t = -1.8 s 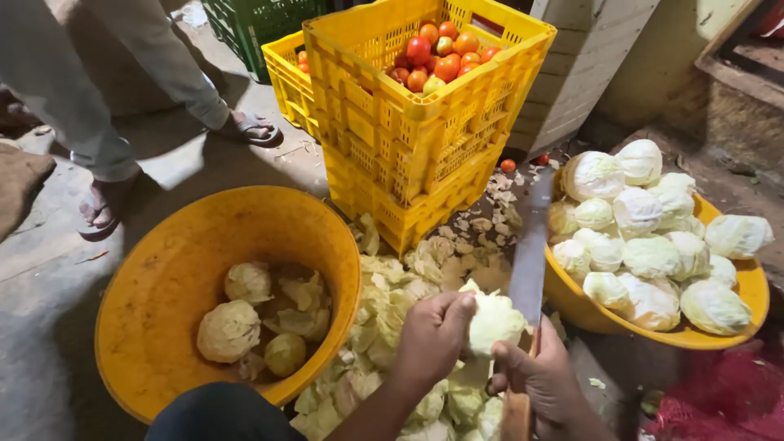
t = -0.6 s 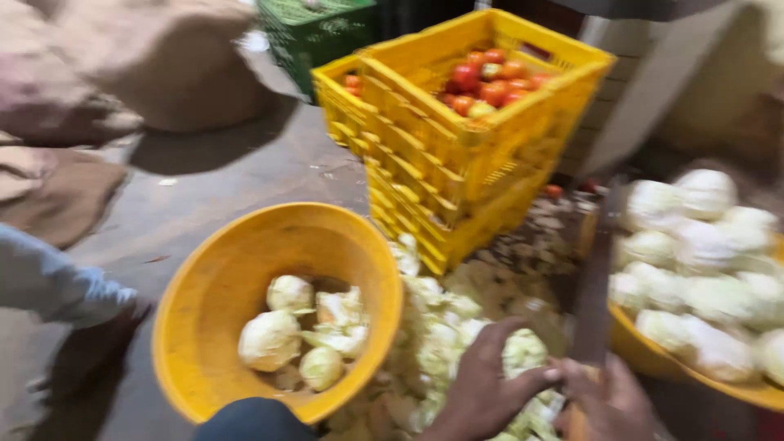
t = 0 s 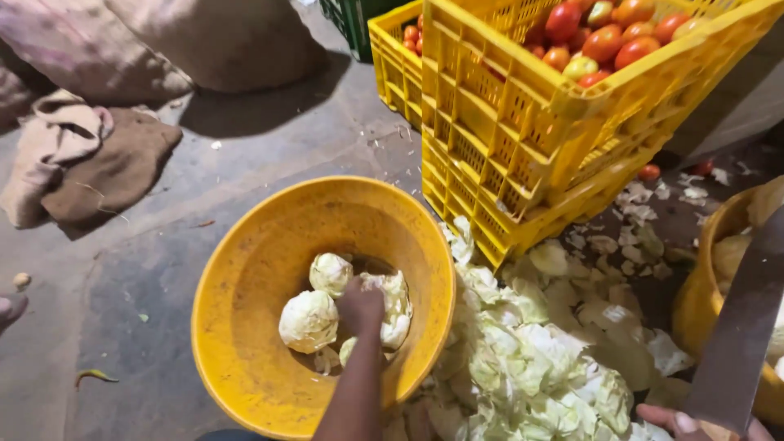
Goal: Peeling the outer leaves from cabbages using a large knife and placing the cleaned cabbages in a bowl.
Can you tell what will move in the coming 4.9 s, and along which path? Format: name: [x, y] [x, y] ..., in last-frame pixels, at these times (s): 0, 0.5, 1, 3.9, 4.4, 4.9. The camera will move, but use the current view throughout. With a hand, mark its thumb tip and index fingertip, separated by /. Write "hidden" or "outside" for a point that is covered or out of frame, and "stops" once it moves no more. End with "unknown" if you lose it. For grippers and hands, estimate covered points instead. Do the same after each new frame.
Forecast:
small round green cabbage: [350, 353] [397, 338] [495, 305] [526, 423] [545, 406] outside
left hand: [377, 284]/[373, 281] [394, 345]/[359, 329] [441, 273]/[506, 263] [559, 436]/[525, 347] [573, 429]/[521, 326] outside/[574, 354]

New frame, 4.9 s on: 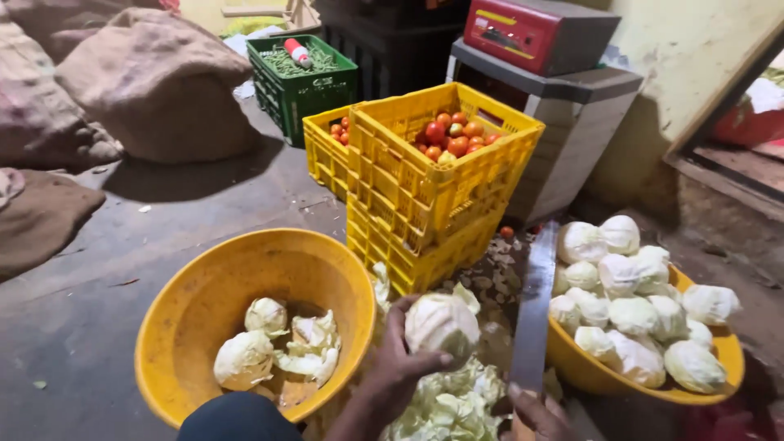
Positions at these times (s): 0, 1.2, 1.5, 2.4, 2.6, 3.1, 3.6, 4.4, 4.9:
large knife with wooden handle: hidden [567, 355] [561, 359] [591, 344] [598, 339] [544, 345] [578, 355] [564, 350] [575, 345]
small round green cabbage: [441, 330] [491, 378] [486, 386] [503, 405] [510, 396] [481, 377] [492, 392] [494, 373] [511, 382]
left hand: [447, 360]/[424, 298] [464, 395]/[471, 350] [460, 371]/[455, 365] [431, 344]/[418, 338] [465, 367]/[486, 391] [456, 373]/[455, 369] [432, 353]/[437, 361] [499, 404]/[464, 336] [430, 343]/[432, 335]

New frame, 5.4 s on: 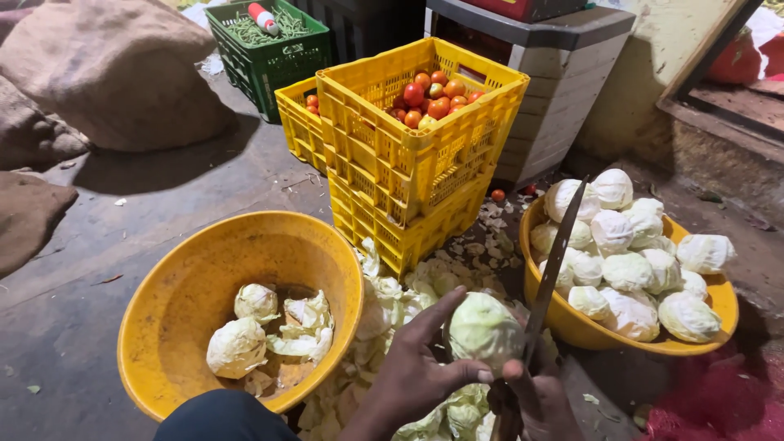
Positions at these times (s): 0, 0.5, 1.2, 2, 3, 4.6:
large knife with wooden handle: [548, 288] [551, 286] [540, 290] [517, 290] [516, 295] [593, 309]
small round green cabbage: [485, 333] [487, 343] [480, 353] [471, 360] [471, 342] [487, 328]
left hand: [496, 387]/[465, 292] [462, 341]/[456, 311] [452, 330]/[447, 334] [458, 342]/[456, 319] [502, 393]/[465, 292] [480, 354]/[442, 314]
right hand: [508, 364]/[507, 323] [523, 342]/[491, 336] [496, 354]/[482, 338] [459, 387]/[473, 328] [518, 342]/[478, 329] [505, 355]/[493, 319]

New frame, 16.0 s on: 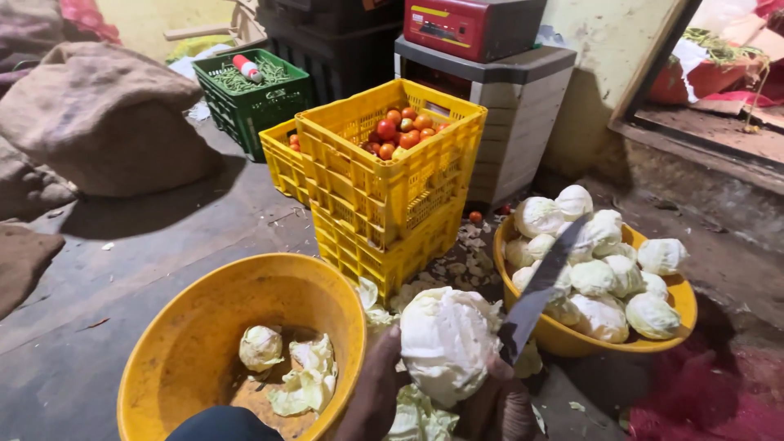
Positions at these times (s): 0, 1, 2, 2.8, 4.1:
large knife with wooden handle: [539, 292] [547, 284] [492, 315] [510, 274] [509, 297]
large whitish cabbage: [447, 343] [457, 356] [427, 338] [462, 375] [443, 367]
left hand: [395, 331]/[424, 320] [412, 365]/[410, 339] [401, 347]/[388, 311] [351, 312]/[332, 310] [394, 331]/[396, 331]
right hand: [484, 402]/[458, 362] [508, 359]/[475, 339] [500, 354]/[466, 338] [518, 366]/[471, 337] [485, 371]/[455, 351]

